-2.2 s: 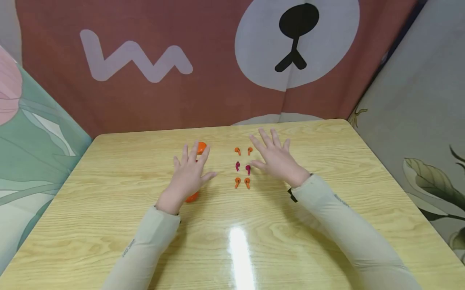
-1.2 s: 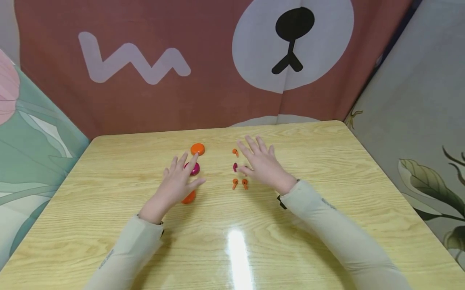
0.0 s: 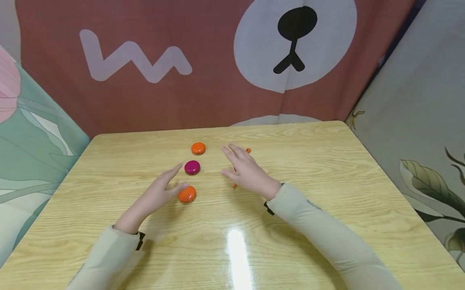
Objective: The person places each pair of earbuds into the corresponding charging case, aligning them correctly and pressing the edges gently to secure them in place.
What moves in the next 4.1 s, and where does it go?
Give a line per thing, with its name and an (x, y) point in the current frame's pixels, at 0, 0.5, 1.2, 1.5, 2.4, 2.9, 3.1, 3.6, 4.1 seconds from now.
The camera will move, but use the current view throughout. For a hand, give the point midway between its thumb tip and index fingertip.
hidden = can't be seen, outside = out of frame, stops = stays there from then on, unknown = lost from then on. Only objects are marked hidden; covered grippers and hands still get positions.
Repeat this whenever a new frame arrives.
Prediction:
left hand: (186, 173) (177, 177) (169, 185) (171, 187) (175, 193) (178, 194) (178, 194) (181, 194) (182, 195)
right hand: (223, 159) (218, 163) (210, 173) (209, 176) (203, 188) (199, 190) (197, 191) (195, 193) (194, 194)

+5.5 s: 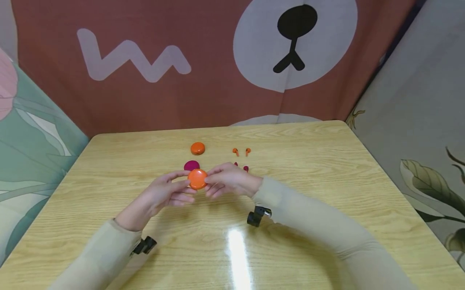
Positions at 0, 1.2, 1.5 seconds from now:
orange round charging case: (198, 179) (223, 160) (232, 156)
left hand: (192, 177) (219, 158) (228, 155)
right hand: (204, 181) (231, 163) (240, 159)

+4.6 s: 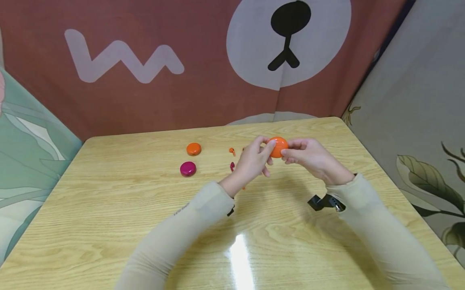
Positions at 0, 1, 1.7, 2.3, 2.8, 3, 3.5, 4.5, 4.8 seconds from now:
orange round charging case: (278, 147) (281, 147) (286, 144) stops
left hand: (278, 143) (276, 139) (243, 157) (231, 171) (232, 180) (234, 181) (236, 180) (236, 183) (236, 185)
right hand: (282, 151) (287, 152) (294, 149) stops

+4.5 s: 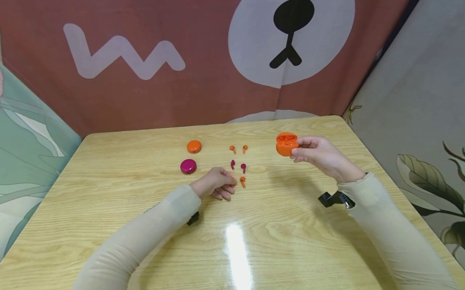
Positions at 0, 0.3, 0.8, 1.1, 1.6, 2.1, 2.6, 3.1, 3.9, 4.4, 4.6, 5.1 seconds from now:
orange round charging case: (287, 145) (287, 144) (287, 146) (287, 146) (283, 147) (277, 147) stops
orange earbud: hidden hidden hidden (231, 181) (232, 169) (234, 161) (238, 155) (246, 148) (259, 141) (265, 139) (269, 141) (270, 145)
left hand: (237, 181) (237, 183) (236, 182) (237, 182) (236, 174) (238, 165) (243, 160) (252, 153) (265, 144) (270, 140) (271, 140) (266, 142)
right hand: (294, 150) (294, 150) (293, 151) (294, 151) (290, 152) (284, 152) stops

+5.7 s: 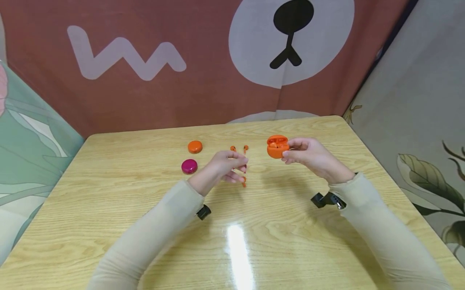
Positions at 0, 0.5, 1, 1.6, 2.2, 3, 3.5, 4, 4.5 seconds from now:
orange earbud: (244, 182) (244, 182) (244, 182) (244, 183) (244, 184) (244, 185) (243, 185) (242, 184) (237, 172)
left hand: (249, 161) (244, 172) (244, 177) (247, 179) (248, 180) (247, 182) (247, 182) (245, 180) (240, 167)

